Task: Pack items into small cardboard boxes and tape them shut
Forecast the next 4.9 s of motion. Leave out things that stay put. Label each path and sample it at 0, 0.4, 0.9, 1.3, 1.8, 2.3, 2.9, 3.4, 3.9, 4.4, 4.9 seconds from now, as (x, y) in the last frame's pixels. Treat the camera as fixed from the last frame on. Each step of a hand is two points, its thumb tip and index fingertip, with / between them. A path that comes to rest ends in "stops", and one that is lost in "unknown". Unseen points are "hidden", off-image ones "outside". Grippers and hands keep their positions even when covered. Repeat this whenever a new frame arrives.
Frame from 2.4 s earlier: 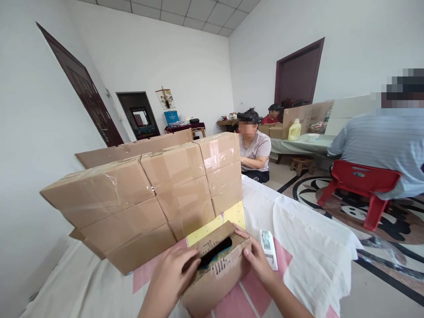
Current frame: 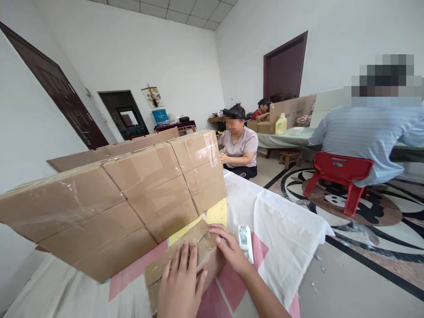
left hand: (196, 268)/(196, 246) (197, 262)/(193, 244) (212, 264)/(212, 241) (245, 266)/(248, 243) (244, 263)/(246, 245) (244, 260)/(244, 246) (248, 240)/(245, 242) (249, 254)/(246, 254) (249, 255)/(244, 260) (248, 253)/(243, 260) (247, 256)/(243, 267)
right hand: (216, 237)/(207, 231) (220, 240)/(212, 233) (259, 222)/(257, 227) (245, 226)/(241, 226) (246, 223)/(241, 227) stops

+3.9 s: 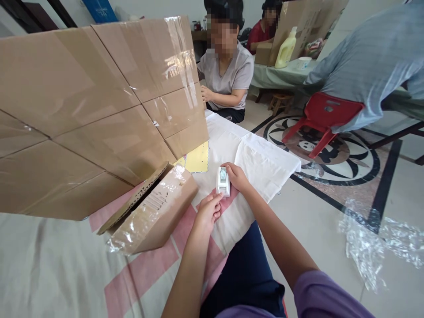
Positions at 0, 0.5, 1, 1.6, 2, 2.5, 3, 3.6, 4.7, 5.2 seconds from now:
small cardboard box: (151, 210) (151, 210) (151, 210) (151, 210) (151, 210) (151, 210) (151, 210) (150, 211) (154, 206) (159, 205)
strip of clear tape: hidden hidden hidden hidden (215, 200) (207, 209) (207, 221) (159, 197) (163, 189) (172, 189)
left hand: (227, 193)/(221, 196) (226, 192)/(221, 196) (225, 193)/(220, 201) (223, 193)/(222, 200) (221, 199)/(220, 205) (206, 215)/(208, 218) (167, 227)/(159, 217) (155, 223)/(153, 200) (157, 221)/(155, 201) (159, 221)/(157, 202)
right hand: (226, 166)/(219, 170) (226, 166)/(219, 170) (225, 166)/(219, 171) (226, 166)/(220, 171) (226, 167)/(220, 171) (217, 199)/(213, 197) (208, 220)/(207, 227) (159, 196)/(166, 199) (162, 187)/(162, 183) (166, 195)/(165, 162)

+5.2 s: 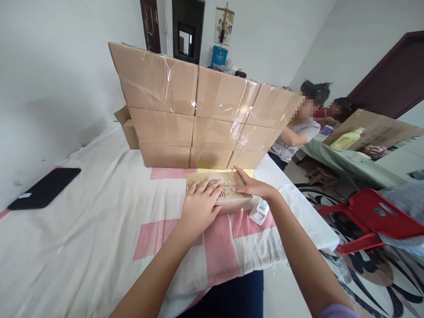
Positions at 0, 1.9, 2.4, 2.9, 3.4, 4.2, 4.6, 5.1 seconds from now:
strip of clear tape: (25, 195) (62, 184) (214, 231) (231, 232) (228, 230) (230, 231) (233, 226) (248, 213)
left hand: (217, 203)/(224, 189) (76, 182)/(82, 181) (216, 226)/(218, 230) (227, 231)/(220, 236) (224, 230)/(217, 234) unknown

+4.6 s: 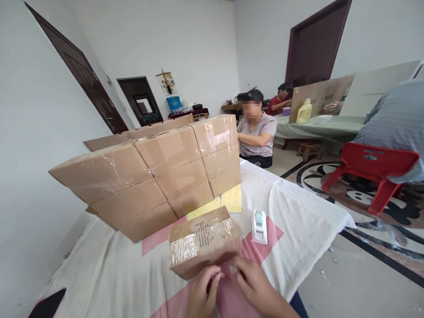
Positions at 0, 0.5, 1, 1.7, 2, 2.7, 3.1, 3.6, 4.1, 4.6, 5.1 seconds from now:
small cardboard box: (204, 241) (204, 241) (204, 241) (207, 240) (205, 244) (197, 250) (196, 249) (195, 253) (194, 254) (197, 248) (200, 245)
strip of clear tape: (227, 271) (230, 248) (229, 241) (233, 242) (230, 243) (227, 244) (226, 243) hidden hidden hidden hidden
left hand: (218, 277)/(222, 274) (208, 276)/(207, 270) (205, 271)/(203, 267) (233, 257)/(224, 246) (232, 260)/(224, 247) (231, 265)/(216, 256) (231, 251)/(215, 243) (228, 251)/(218, 241) (225, 261)/(217, 252) (225, 262)/(217, 252) (224, 264)/(215, 253)
right hand: (234, 271)/(235, 281) (249, 227)/(250, 236) (242, 234)/(235, 236) (238, 242)/(232, 237) (238, 242)/(231, 235) (232, 250)/(227, 252) (231, 250)/(227, 253) (232, 251)/(226, 251) (232, 264)/(223, 260) (227, 256)/(229, 234) (228, 253)/(227, 235)

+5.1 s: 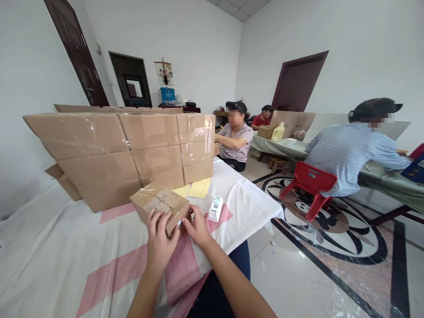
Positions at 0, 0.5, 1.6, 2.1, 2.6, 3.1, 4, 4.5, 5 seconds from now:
small cardboard box: (160, 207) (159, 207) (163, 203) (165, 203) stops
left hand: (177, 224)/(171, 213) (178, 224)/(168, 213) (176, 224)/(167, 212) (175, 223)/(165, 212) (174, 222)/(166, 211) (173, 222)/(165, 212) stops
right hand: (183, 220)/(186, 207) (183, 219)/(185, 208) (180, 219)/(185, 206) (181, 220)/(186, 207) (181, 219)/(184, 212) (181, 219)/(185, 216) stops

